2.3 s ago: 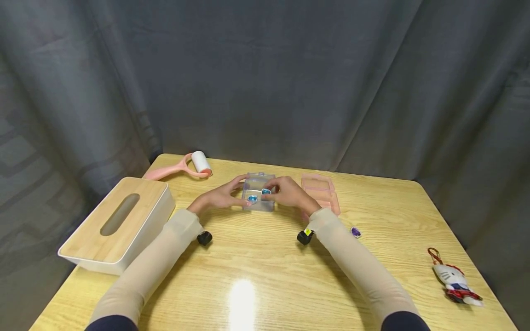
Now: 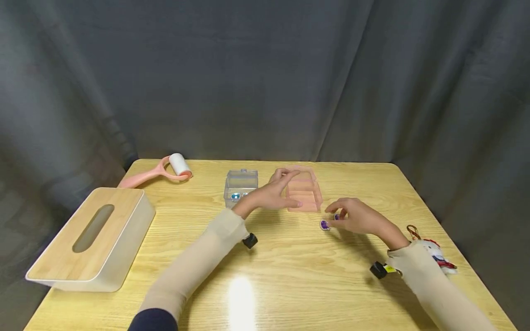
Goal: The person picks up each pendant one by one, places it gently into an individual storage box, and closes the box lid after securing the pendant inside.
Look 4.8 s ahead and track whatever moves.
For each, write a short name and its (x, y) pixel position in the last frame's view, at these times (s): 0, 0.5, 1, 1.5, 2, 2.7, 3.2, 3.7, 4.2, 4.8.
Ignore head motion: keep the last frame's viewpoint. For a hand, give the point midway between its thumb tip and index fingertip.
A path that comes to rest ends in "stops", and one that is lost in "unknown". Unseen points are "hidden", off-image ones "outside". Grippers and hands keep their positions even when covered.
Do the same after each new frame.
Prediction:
purple heart pendant: (325, 224) (324, 225) (323, 224) (323, 213) (319, 193) (308, 191) (300, 191) (297, 193) (294, 194) (294, 196)
right hand: (329, 220) (328, 230) (326, 231) (327, 218) (323, 196) (311, 195) (303, 196) (301, 198) (299, 199) (321, 196)

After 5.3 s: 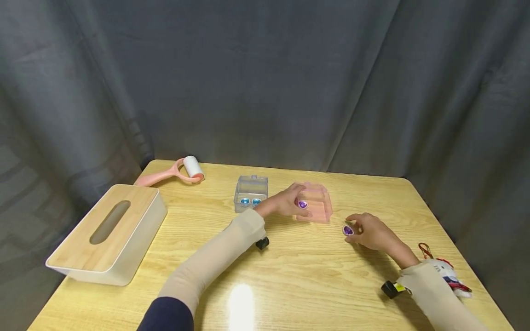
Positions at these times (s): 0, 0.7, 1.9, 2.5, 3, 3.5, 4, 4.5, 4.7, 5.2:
purple heart pendant: (348, 231) (348, 230) (332, 203) (324, 203) (319, 204) (316, 206) stops
right hand: (350, 233) (352, 237) (336, 207) (328, 206) (323, 208) (322, 209) (321, 210) (324, 199) (331, 184) (332, 185)

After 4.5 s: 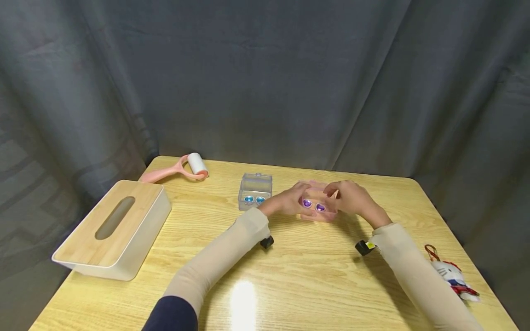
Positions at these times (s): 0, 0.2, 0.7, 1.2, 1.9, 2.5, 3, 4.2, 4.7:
left hand: (318, 200) (317, 198) (314, 198) (311, 200) (314, 203) (312, 204) (313, 203) (315, 192) (255, 179)
right hand: (329, 199) (337, 184) (338, 184) (333, 183) (336, 164) (339, 185) (335, 203) (332, 199) (284, 175)

